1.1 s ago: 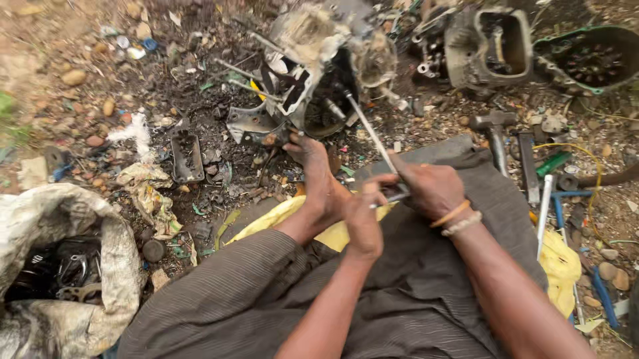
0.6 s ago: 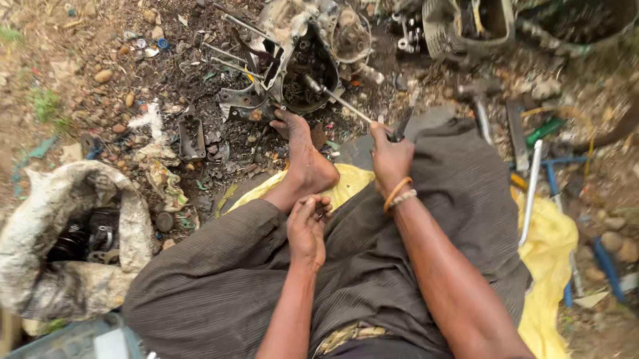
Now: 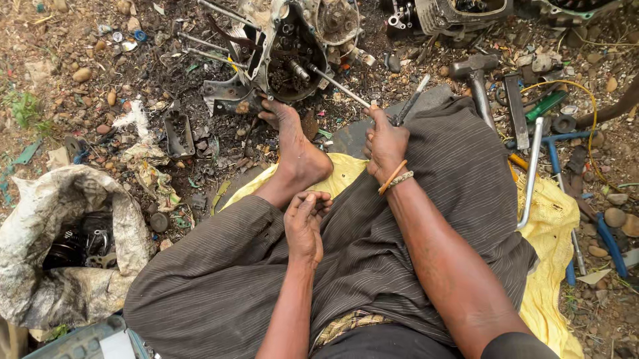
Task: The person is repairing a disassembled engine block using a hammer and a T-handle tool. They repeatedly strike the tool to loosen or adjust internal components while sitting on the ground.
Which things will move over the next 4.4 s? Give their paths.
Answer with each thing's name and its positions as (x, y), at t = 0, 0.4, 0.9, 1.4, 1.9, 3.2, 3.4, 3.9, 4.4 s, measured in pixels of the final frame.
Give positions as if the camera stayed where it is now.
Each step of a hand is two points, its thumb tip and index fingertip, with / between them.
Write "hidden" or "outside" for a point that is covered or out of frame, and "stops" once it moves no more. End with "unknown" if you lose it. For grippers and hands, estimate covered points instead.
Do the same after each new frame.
metal T-handle socket wrench: (357, 99) (357, 100) (361, 105) (379, 121) (371, 124) (361, 106) stops
left hand: (309, 196)/(317, 196) (321, 183)/(325, 185) (462, 86)/(438, 107) (464, 129)/(454, 132) (452, 139)/(438, 142) (353, 127)/(357, 128) (354, 112)/(362, 114) (363, 116)/(364, 115) (366, 117)/(365, 115)
right hand: (373, 107)/(364, 113) (376, 107)/(366, 113) (372, 127)/(363, 131) (415, 139)/(407, 139) (412, 150)/(405, 145) (385, 99)/(377, 113) (390, 101)/(379, 112) (392, 112)/(386, 120) (391, 113)/(388, 121)

